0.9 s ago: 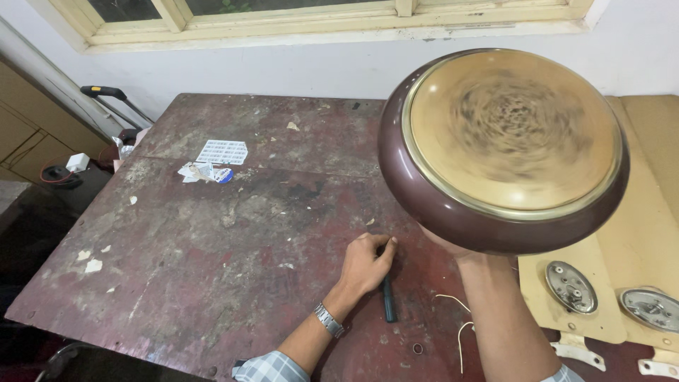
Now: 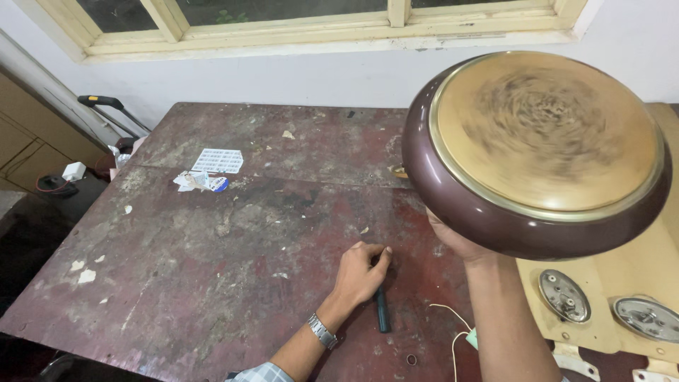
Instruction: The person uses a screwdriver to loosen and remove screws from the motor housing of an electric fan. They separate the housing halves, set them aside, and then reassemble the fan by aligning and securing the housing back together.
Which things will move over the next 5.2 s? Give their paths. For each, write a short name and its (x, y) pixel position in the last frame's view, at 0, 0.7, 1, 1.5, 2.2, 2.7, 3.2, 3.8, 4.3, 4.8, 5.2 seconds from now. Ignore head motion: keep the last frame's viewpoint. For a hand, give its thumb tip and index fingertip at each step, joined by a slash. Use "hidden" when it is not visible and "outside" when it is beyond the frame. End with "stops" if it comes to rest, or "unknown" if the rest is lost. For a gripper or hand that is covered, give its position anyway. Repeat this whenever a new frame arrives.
maroon and gold fan motor housing: (536, 155) (549, 160) (552, 177) (547, 166) (481, 197) (440, 244) (459, 233) (473, 223) (449, 229) (454, 231) (457, 232)
left hand: (389, 249)/(384, 257) (389, 249)/(385, 257) (389, 251)/(385, 260) (388, 250)/(387, 256) (382, 242)/(381, 229) (370, 230)/(374, 209) (402, 251)/(395, 234) (381, 248)/(379, 263) (389, 261)/(387, 258) (390, 273)/(395, 263) (389, 274)/(394, 263)
right hand: (482, 160)/(480, 164) (508, 173)/(512, 201) (508, 170)/(510, 194) (508, 169)/(507, 189) (494, 187)/(489, 197) (439, 248)/(433, 252) (461, 239)/(451, 236) (475, 235)/(460, 234) (460, 245)/(441, 240) (460, 247)/(437, 241) (456, 251)/(439, 244)

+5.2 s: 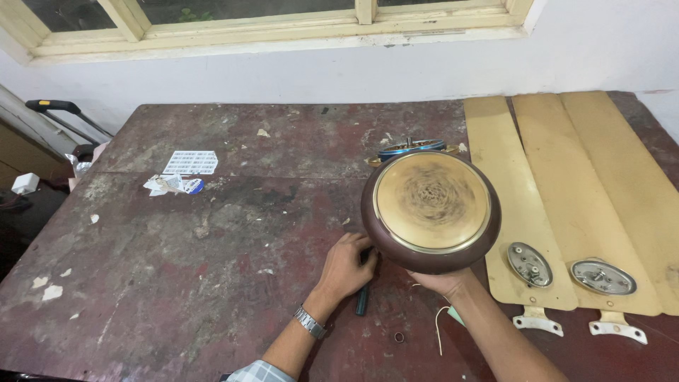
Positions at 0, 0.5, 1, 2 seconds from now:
maroon and gold fan motor housing: (431, 211) (427, 214) (428, 214) (345, 193)
left hand: (372, 254)/(376, 243) (373, 255)/(379, 247) (376, 253)/(380, 246) (279, 216)/(292, 205)
right hand: (431, 228)/(416, 224) (429, 228)/(411, 224) (431, 226)/(411, 223) (358, 205)/(357, 211)

